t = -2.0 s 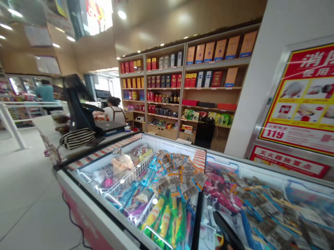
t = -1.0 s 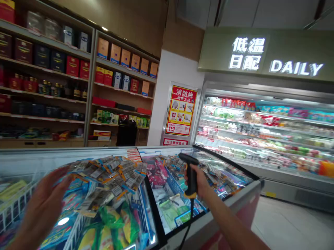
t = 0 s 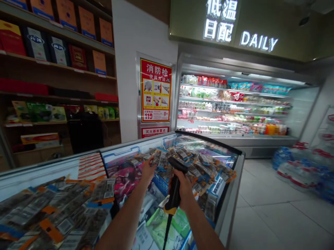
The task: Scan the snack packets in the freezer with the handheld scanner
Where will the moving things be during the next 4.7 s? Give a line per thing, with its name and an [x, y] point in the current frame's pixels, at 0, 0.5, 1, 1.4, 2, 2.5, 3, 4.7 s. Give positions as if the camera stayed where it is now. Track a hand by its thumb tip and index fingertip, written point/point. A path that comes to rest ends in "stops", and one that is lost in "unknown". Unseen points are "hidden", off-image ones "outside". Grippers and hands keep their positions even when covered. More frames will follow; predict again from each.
black and yellow barcode scanner: [175, 183] [170, 193] [173, 193] [174, 194] [174, 193] [181, 190] [183, 190] [177, 195]
blue-edged snack packet: [155, 159] [153, 155] [154, 156] [152, 156] [112, 172] [51, 195] [75, 190] [75, 190]
left hand: [156, 164]/[155, 157] [151, 162]/[149, 154] [151, 163]/[149, 155] [151, 162]/[152, 158] [109, 178]/[116, 170] [76, 187]/[73, 179] [172, 172]/[164, 166] unknown
right hand: [174, 169]/[172, 175] [167, 175]/[164, 182] [172, 176]/[169, 184] [173, 176]/[169, 183] [173, 179]/[171, 185] [182, 176]/[179, 182] [183, 177]/[181, 183] [176, 182]/[173, 188]

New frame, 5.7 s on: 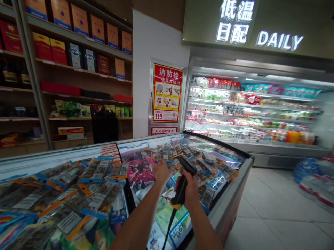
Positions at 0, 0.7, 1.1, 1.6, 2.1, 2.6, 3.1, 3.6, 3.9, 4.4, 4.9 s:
black and yellow barcode scanner: [183, 181] [177, 184] [177, 185] [179, 183] stops
yellow-edged clear snack packet: hidden [162, 154] [161, 152] [161, 151] [148, 158] [132, 167] [111, 179] stops
left hand: [172, 169]/[164, 163] [161, 157]/[159, 156] [163, 156]/[161, 154] [159, 155]/[158, 155] unknown
right hand: [184, 169]/[181, 174] [177, 172]/[173, 177] [178, 171]/[172, 176] [181, 170]/[176, 176] [180, 171]/[176, 177] [181, 171]/[177, 175] [180, 170]/[177, 175] [184, 170]/[179, 174] [184, 170]/[179, 174] [181, 167]/[177, 171] [182, 170]/[178, 173]

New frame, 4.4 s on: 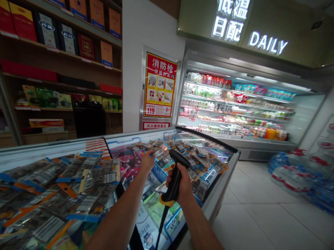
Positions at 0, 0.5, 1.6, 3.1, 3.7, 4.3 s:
black and yellow barcode scanner: [175, 177] [176, 179] [177, 179] [177, 183] stops
blue-edged snack packet: [159, 151] [159, 150] [157, 149] [156, 150] [156, 150] [127, 152]
left hand: [153, 156]/[156, 152] [154, 157]/[157, 155] [154, 155]/[157, 149] [154, 159]/[156, 146] [154, 160]/[156, 146] [130, 157]/[129, 149]

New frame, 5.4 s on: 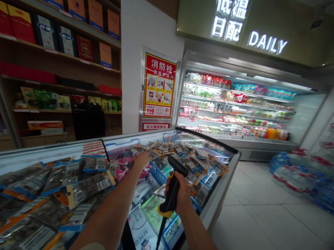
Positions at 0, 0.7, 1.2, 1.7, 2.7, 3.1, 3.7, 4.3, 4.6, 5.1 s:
black and yellow barcode scanner: [174, 185] [173, 188] [173, 187] [174, 186] [203, 189] [187, 197] [179, 197] [170, 195] [177, 193] [208, 193]
orange-edged snack packet: [145, 152] [149, 152] [152, 153] [103, 169] [75, 178] [75, 178] [75, 178] hidden hidden hidden
orange-edged snack packet: hidden hidden hidden hidden [182, 179] [161, 164] [157, 161] [92, 172] [73, 174] [64, 204]
right hand: [177, 171]/[172, 174] [175, 174]/[170, 177] [176, 173]/[171, 175] [176, 173]/[172, 176] [201, 176]/[198, 182] [185, 179]/[181, 185] [176, 178]/[173, 185] [167, 177]/[165, 183] [175, 175]/[173, 181] [205, 178]/[203, 184]

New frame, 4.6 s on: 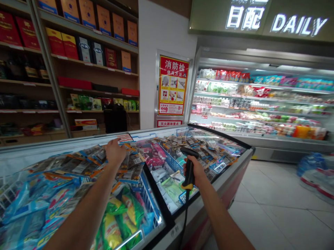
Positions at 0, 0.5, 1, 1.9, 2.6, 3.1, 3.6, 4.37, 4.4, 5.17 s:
black and yellow barcode scanner: [189, 167] [214, 171] [202, 163] [183, 164] [189, 164] [191, 159] [188, 159] [194, 167] [194, 167] [187, 167]
orange-edged snack packet: [121, 150] [118, 168] stops
orange-edged snack packet: hidden [189, 154] [181, 153] [163, 150] [137, 151] [118, 153] stops
blue-edged snack packet: hidden hidden hidden hidden hidden hidden [168, 143] [163, 153] [163, 153] [167, 152]
left hand: [124, 144]/[122, 139] [193, 159]/[189, 154] unknown
right hand: [188, 156]/[186, 160] [212, 160]/[210, 165] [202, 153]/[199, 156] [183, 150]/[179, 156] [188, 151]/[184, 156] [191, 149]/[187, 152] [189, 149]/[185, 153] [195, 156]/[190, 160] [194, 156]/[190, 160] [185, 153]/[181, 158]

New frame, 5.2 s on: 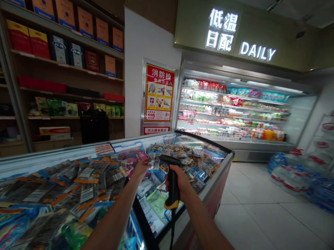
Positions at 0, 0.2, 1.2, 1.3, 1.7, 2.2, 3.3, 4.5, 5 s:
black and yellow barcode scanner: [172, 181] [172, 180] [171, 181] [172, 180] [175, 182] [172, 180] [190, 178] [188, 182] [179, 186]
blue-edged snack packet: [153, 163] [153, 163] [152, 163] [152, 163] [157, 174] [154, 160] hidden hidden hidden
right hand: [171, 164]/[166, 170] [170, 164]/[166, 170] [170, 165]/[166, 170] [171, 165]/[166, 170] [174, 166]/[169, 171] [171, 165]/[168, 172] [189, 166]/[187, 171] [187, 168]/[183, 172] [177, 170]/[173, 176]

